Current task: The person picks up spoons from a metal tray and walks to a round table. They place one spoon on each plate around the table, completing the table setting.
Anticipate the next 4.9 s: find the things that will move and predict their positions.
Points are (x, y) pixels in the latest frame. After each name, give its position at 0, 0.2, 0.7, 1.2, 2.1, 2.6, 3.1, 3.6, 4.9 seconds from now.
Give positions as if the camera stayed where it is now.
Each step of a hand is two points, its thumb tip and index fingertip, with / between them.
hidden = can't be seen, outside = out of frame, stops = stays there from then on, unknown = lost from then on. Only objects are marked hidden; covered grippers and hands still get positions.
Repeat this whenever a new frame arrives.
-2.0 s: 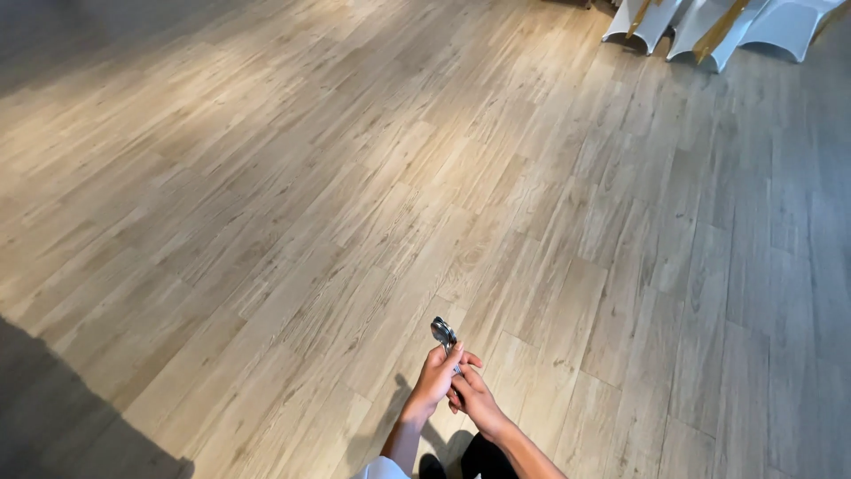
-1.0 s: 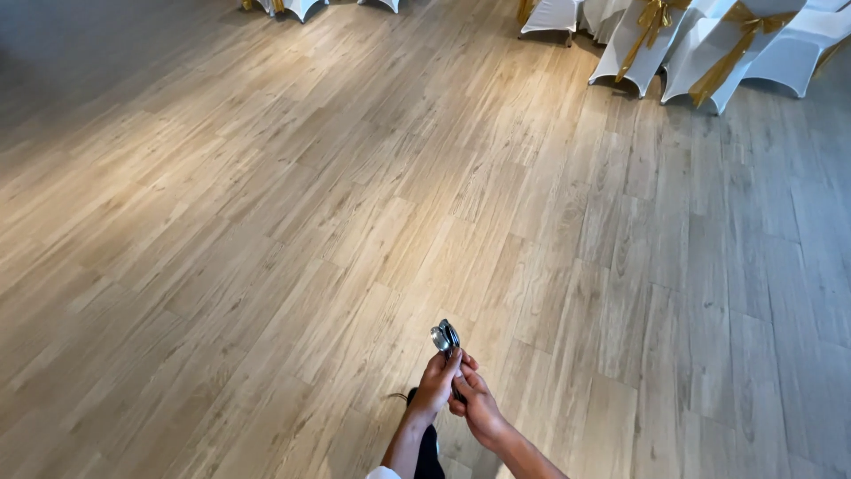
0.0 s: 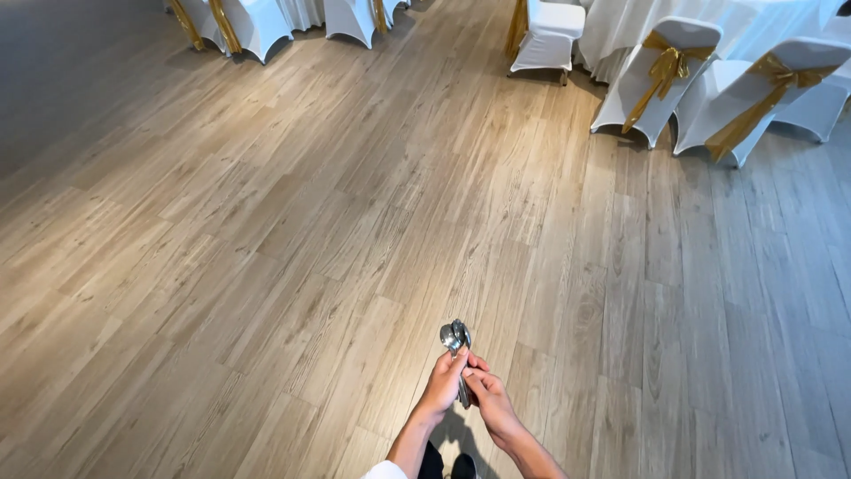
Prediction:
bunch of metal spoons: (459, 353) (448, 287) (435, 151) (458, 75) outside outside outside outside outside
left hand: (465, 348)/(472, 366) (454, 281)/(462, 294) (440, 142)/(446, 156) (462, 67)/(468, 76) outside outside outside outside outside
right hand: (465, 370)/(468, 389) (453, 303)/(450, 314) (439, 168)/(434, 172) (463, 87)/(460, 91) outside/(453, 2) outside outside outside outside

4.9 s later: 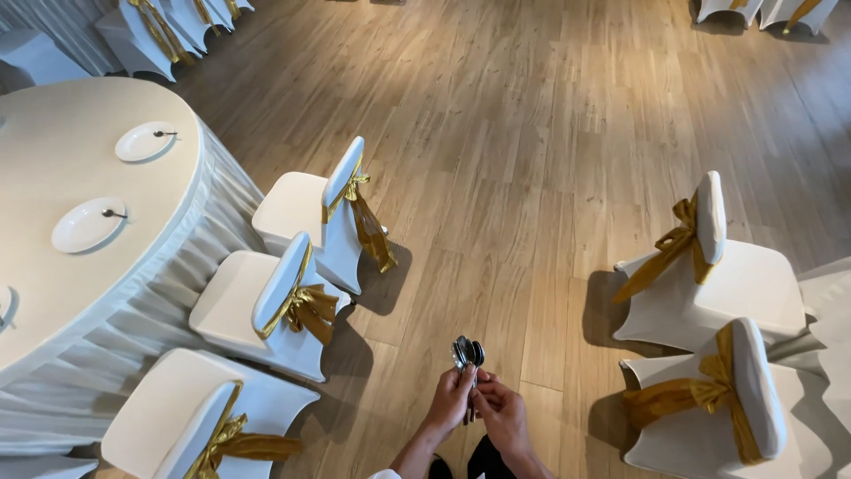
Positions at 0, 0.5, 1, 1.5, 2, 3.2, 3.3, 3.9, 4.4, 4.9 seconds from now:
bunch of metal spoons: (468, 367) (472, 217) (458, 126) (446, 63) (431, 22) outside outside outside outside outside
left hand: (473, 365)/(486, 378) (478, 207)/(490, 218) (460, 117)/(471, 124) (447, 51)/(457, 60) (430, 12)/(439, 19) outside outside outside outside outside
right hand: (470, 392)/(467, 392) (475, 235)/(474, 231) (462, 140)/(461, 140) (450, 74)/(449, 77) (436, 33)/(436, 33) outside outside outside outside outside

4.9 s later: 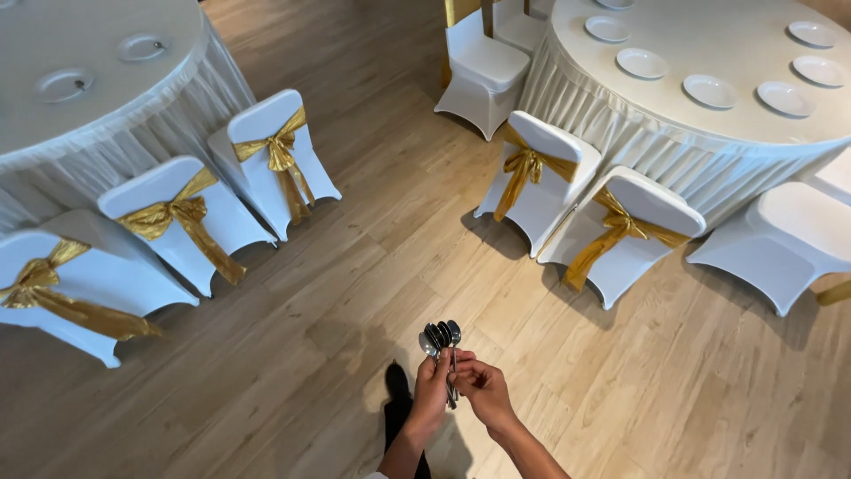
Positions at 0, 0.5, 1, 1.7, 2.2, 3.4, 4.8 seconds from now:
bunch of metal spoons: (444, 354) (426, 181) (429, 101) (399, 8) outside outside outside
left hand: (446, 348)/(466, 356) (429, 173)/(441, 180) (431, 95)/(440, 103) outside/(409, 4) outside outside outside
right hand: (451, 379)/(450, 375) (428, 200)/(427, 195) (432, 112)/(431, 108) (402, 23)/(402, 21) outside outside outside

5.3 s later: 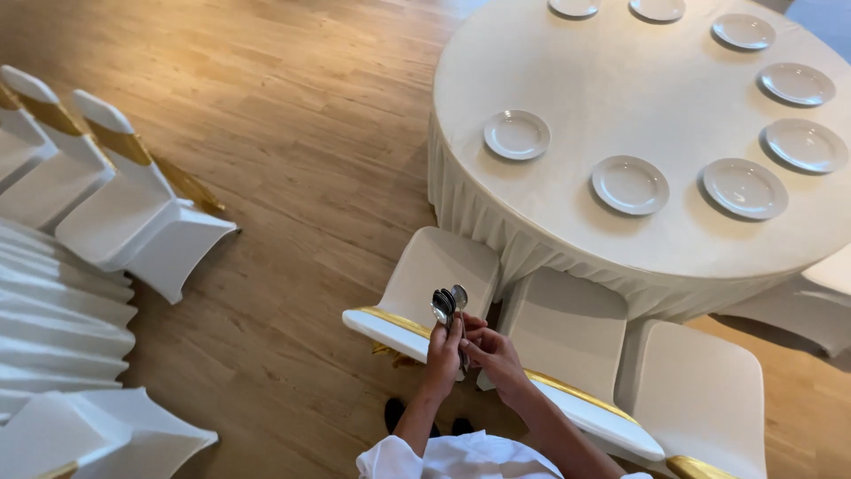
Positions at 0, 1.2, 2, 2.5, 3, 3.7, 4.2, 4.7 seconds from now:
bunch of metal spoons: (451, 321) (413, 241) (455, 236) (438, 229) (426, 225) (408, 245) stops
small metal spoon: hidden (426, 248) (499, 217) (514, 174) (524, 153) stops
left hand: (459, 316)/(474, 318) (422, 239)/(433, 248) (462, 233)/(470, 234) (444, 227)/(452, 227) (432, 223)/(439, 224) (414, 242)/(420, 243) stops
right hand: (461, 341)/(460, 344) (416, 272)/(416, 272) (493, 242)/(491, 243) (505, 197)/(504, 199) (516, 167)/(518, 171) (515, 164)/(514, 166) (515, 163)/(514, 165) (517, 179)/(515, 183)

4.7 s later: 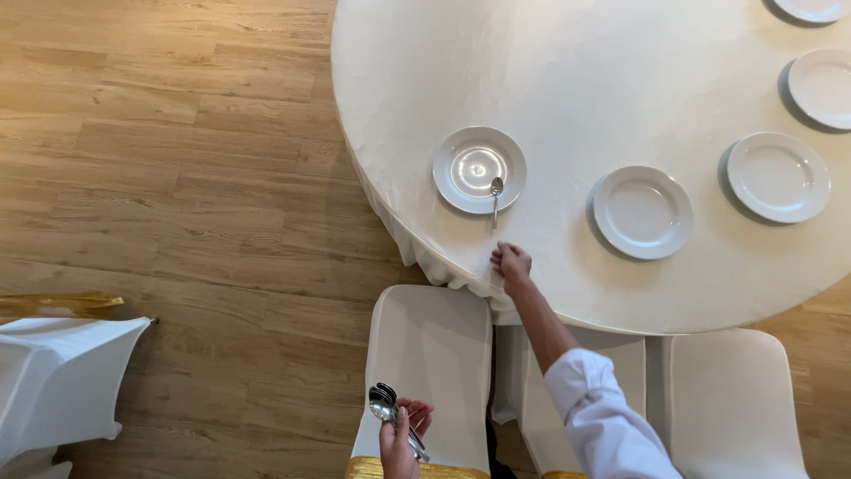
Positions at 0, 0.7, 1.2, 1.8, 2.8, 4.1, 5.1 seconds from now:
bunch of metal spoons: (394, 416) (464, 444) outside outside outside outside outside
small metal spoon: hidden hidden hidden outside outside (693, 298) (661, 250)
left hand: (401, 408)/(409, 402) (472, 437)/(486, 433) outside outside outside outside outside/(609, 478)
right hand: (499, 242)/(498, 246) (503, 447)/(506, 459) outside outside outside (690, 320)/(683, 323) (658, 270)/(650, 275)

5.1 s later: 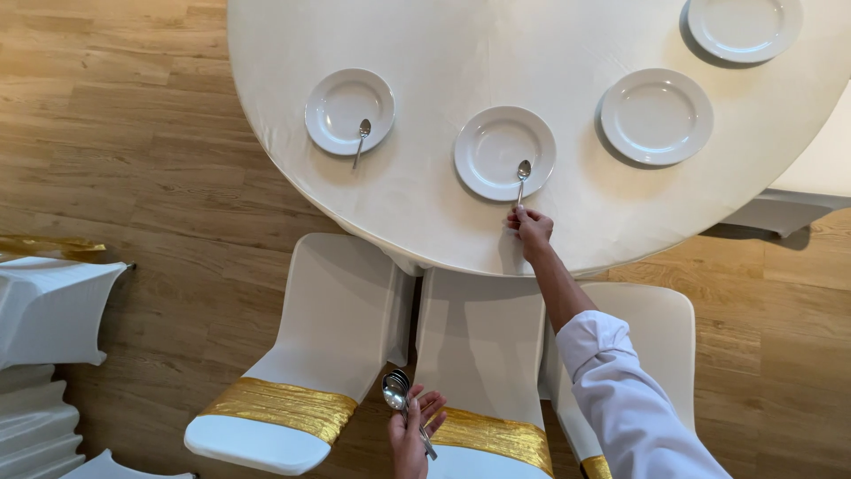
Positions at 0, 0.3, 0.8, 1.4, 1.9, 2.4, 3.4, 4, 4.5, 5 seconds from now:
bunch of metal spoons: (404, 406) (407, 405) (412, 405) (416, 424) outside outside outside outside outside outside
left hand: (413, 399)/(422, 388) (415, 399)/(424, 386) (419, 398)/(429, 386) (421, 418)/(438, 407) outside outside outside outside outside outside
right hand: (518, 205)/(512, 210) (517, 205)/(511, 213) (526, 277)/(525, 277) (490, 409)/(486, 414) outside outside outside outside outside outside

